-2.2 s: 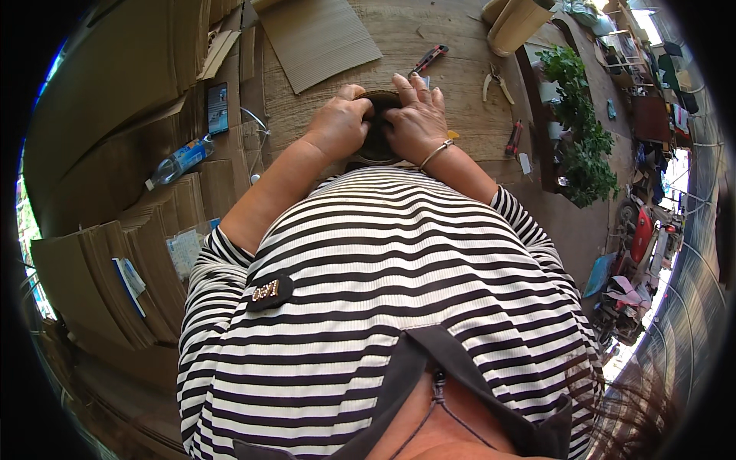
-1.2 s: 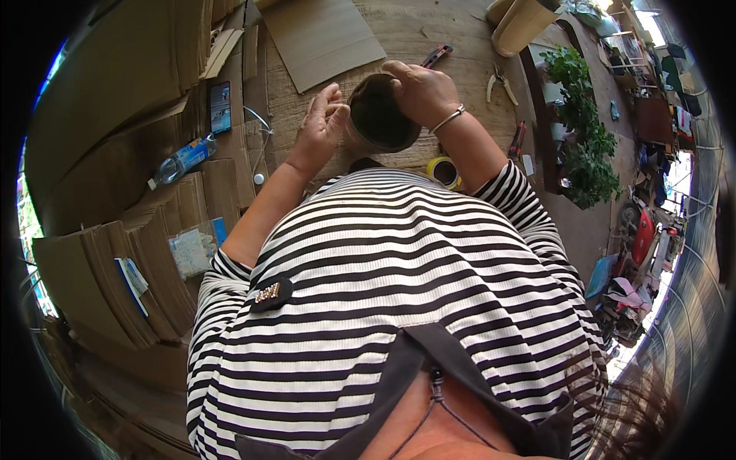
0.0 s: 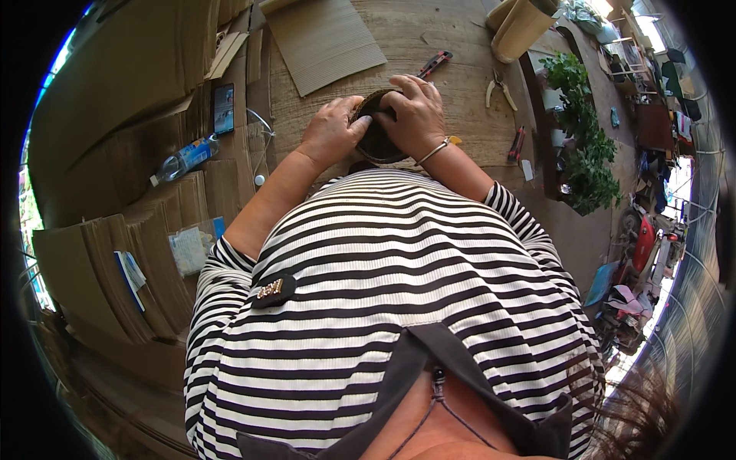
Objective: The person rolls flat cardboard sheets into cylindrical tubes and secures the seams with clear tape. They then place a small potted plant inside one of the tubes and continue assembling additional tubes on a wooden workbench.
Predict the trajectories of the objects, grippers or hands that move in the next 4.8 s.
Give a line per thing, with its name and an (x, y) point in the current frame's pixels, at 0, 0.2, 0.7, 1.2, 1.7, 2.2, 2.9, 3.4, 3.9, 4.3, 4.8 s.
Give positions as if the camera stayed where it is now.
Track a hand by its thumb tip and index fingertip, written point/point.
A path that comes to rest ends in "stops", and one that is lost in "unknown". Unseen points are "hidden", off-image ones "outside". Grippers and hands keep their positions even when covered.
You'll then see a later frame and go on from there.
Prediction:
cardboard tube with plant inside: (378, 127) (376, 128) (374, 131) (374, 129) (369, 130) (368, 132) (377, 124) (375, 112) (365, 126) (374, 138) (344, 127)
left hand: (365, 119)/(360, 96) (361, 121)/(362, 94) (353, 129)/(364, 111) (363, 128)/(359, 119) (362, 133)/(354, 119) (355, 136)/(351, 128) (364, 131)/(356, 106) (331, 104)/(334, 89) (357, 107)/(358, 87) (371, 109)/(366, 101) (309, 114)/(303, 113)
right hand: (380, 114)/(386, 104) (385, 122)/(387, 114) (386, 128)/(387, 122) (387, 130)/(389, 123) (379, 132)/(367, 116) (371, 128)/(367, 114) (402, 114)/(404, 98) (406, 114)/(407, 93) (402, 125)/(402, 97) (436, 147)/(439, 134) (427, 120)/(428, 115)

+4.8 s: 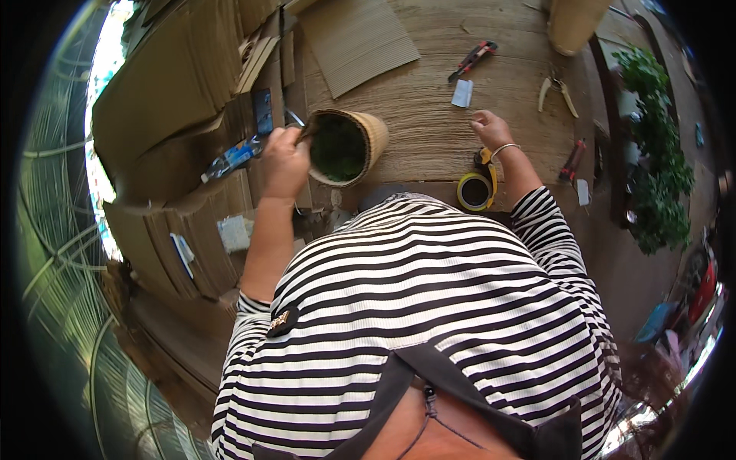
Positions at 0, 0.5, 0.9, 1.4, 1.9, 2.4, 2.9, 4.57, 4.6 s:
cardboard tube with plant inside: (345, 147) (357, 152) (354, 153) (355, 147) (365, 143) (368, 142) (370, 142) (375, 150) (375, 150)
white label in plastic sleeve: (462, 93) (462, 92) (450, 119) (409, 193) (405, 157) (372, 130) (372, 132) (334, 151) (336, 150)
left hand: (307, 138)/(302, 137) (324, 144)/(321, 123) (321, 148)/(318, 127) (326, 133)/(332, 107) (335, 129)/(358, 112) (342, 136)/(371, 115) (343, 139)/(375, 115) (355, 138)/(374, 129) (356, 138)/(374, 129)
right hand: (470, 122)/(474, 116) (461, 98)/(475, 96) (463, 118)/(462, 113) (438, 186)/(435, 177) (442, 138)/(443, 136) (410, 110)/(412, 104) (410, 111)/(412, 105) (378, 132)/(389, 126) (380, 134)/(390, 128)

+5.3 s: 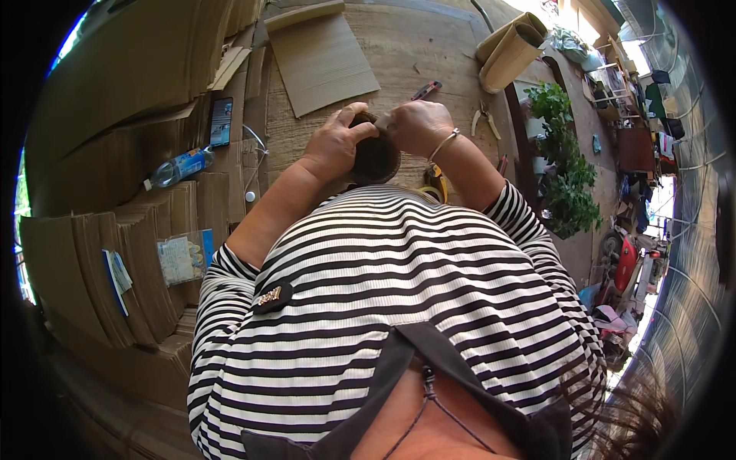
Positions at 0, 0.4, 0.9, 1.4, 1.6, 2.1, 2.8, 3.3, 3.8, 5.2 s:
cardboard tube with plant inside: (374, 152) (370, 149) (341, 137) (397, 85) (443, 61) (476, 48) (475, 38) stops
white label in plastic sleeve: (385, 122) (386, 114) (384, 101) (466, 42) (503, 39) (525, 35) (518, 29) (525, 28) stops
flat corrugated cardboard sheet: (321, 61) (321, 61) (321, 61) (321, 61) (321, 61) (321, 61) (321, 61) (321, 61) (321, 61) (324, 106)
left hand: (355, 139)/(375, 132) (352, 133)/(373, 123) (341, 110)/(337, 92) (300, 180)/(301, 168) (311, 207)/(313, 193) (333, 218)/(326, 207) (332, 226)/(322, 214) (324, 217)/(324, 208) (338, 140)/(338, 134) (289, 152)/(268, 157)
right hand: (387, 131)/(395, 130) (393, 107)/(402, 100) (374, 164)/(374, 157) (415, 75)/(421, 76) (461, 56)/(464, 58) (492, 36)/(495, 39) (487, 29)/(490, 28) (453, 110)/(457, 100) (431, 230)/(431, 221) (409, 250)/(411, 243)

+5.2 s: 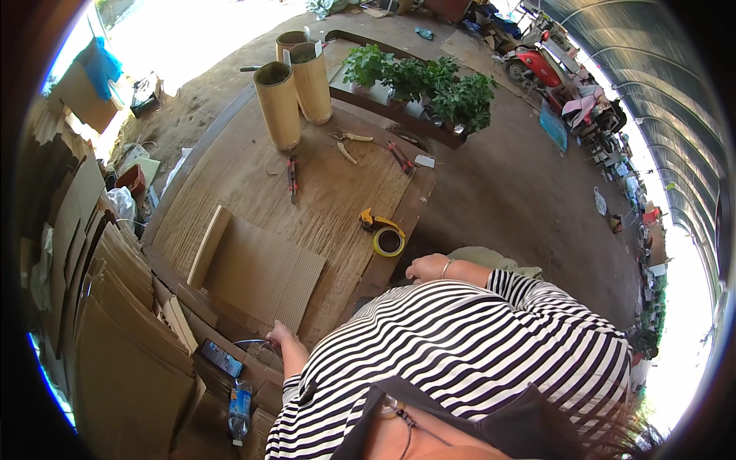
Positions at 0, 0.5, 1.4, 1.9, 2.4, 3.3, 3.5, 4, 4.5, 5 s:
leafy plant in plastic-wrapped pot: hidden hidden (462, 65) (462, 65) (462, 65) (462, 65) (462, 65) (426, 50) (419, 51) (420, 33)
left hand: (277, 320)/(271, 337) (292, 327)/(286, 334) (316, 299)/(312, 301) (372, 251)/(364, 247) (382, 211)/(378, 209) (435, 198)/(428, 205) (441, 192)/(435, 199) (445, 187)/(441, 193) (443, 183)/(439, 190) (442, 181)/(438, 189)
right hand: (416, 285)/(411, 279) (353, 257)/(345, 253) (453, 241)/(450, 240) (471, 189)/(469, 188) (489, 150)/(485, 151) (431, 98)/(433, 102) (423, 92)/(424, 97) (417, 98)/(418, 101) (406, 98)/(408, 99) (398, 81)/(396, 84)

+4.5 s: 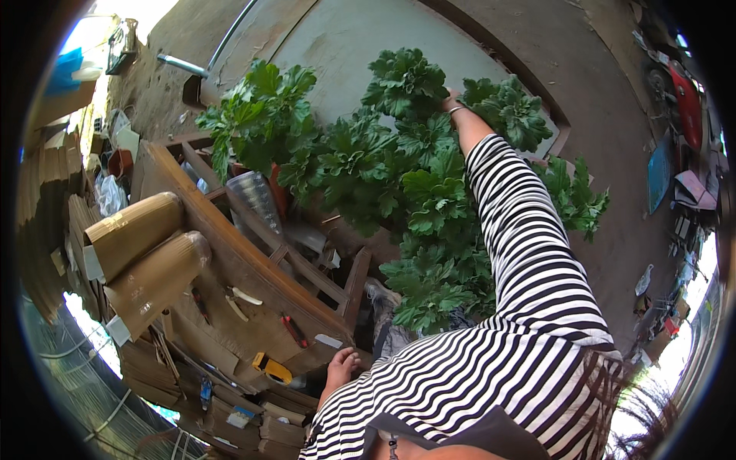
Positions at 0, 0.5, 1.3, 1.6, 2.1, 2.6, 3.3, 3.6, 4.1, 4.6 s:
leafy plant in plastic-wrapped pot: (408, 90) (367, 71) (326, 169) (296, 293) (303, 326) (305, 348) (312, 353) (318, 360) (311, 381) (292, 447)
leafy plant in plastic-wrapped pot: (507, 114) (507, 114) (507, 114) (507, 114) (507, 114) (493, 106) (453, 82) (482, 60) (287, 422) (243, 389)
white label in plastic sleeve: hidden hidden hidden (277, 262) (297, 294) (293, 313) (301, 315) (304, 325) (292, 354) (274, 392)
left hand: (353, 355)/(352, 349) (353, 351)/(352, 346) (288, 252)/(290, 213) (283, 290)/(297, 241) (297, 364)/(295, 347) (307, 408)/(303, 398) (314, 374)/(309, 366) (315, 383)/(310, 375) (332, 373)/(323, 362) (300, 423)/(299, 411)
right hand: (425, 99)/(432, 96) (401, 77)/(403, 75) (362, 129)/(336, 118) (345, 285)/(344, 226) (504, 164)/(504, 162) (496, 120)/(500, 124) (471, 98)/(470, 93) (505, 76)/(495, 75) (417, 280)/(301, 223) (273, 333)/(272, 322)

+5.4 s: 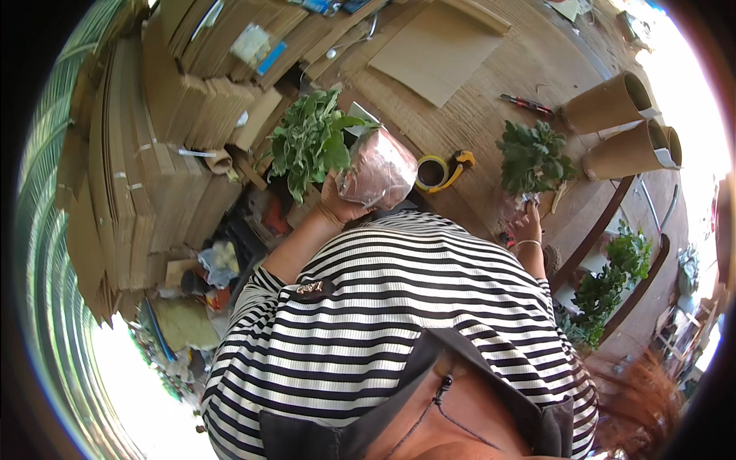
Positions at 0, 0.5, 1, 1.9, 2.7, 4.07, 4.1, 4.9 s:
leafy plant in plastic-wrapped pot: (342, 153) (382, 112) (411, 85) (424, 82) (448, 76) (443, 81) (443, 80) (442, 89)
leafy plant in plastic-wrapped pot: (532, 170) (522, 219) stops
white label in plastic sleeve: (362, 116) (421, 88) (453, 62) (518, 111) hidden hidden hidden hidden
left hand: (359, 195)/(379, 168) (402, 142)/(400, 121) (423, 86)/(431, 79) (429, 85)/(448, 97) (411, 57)/(432, 60) (431, 106)/(433, 108) stops
right hand: (530, 204)/(526, 201) (566, 230)/(566, 227) (452, 73)/(457, 74) (434, 99)/(453, 94) (457, 74)/(460, 85) (451, 79)/(468, 76) (450, 79)/(467, 75) (451, 88)/(465, 84)

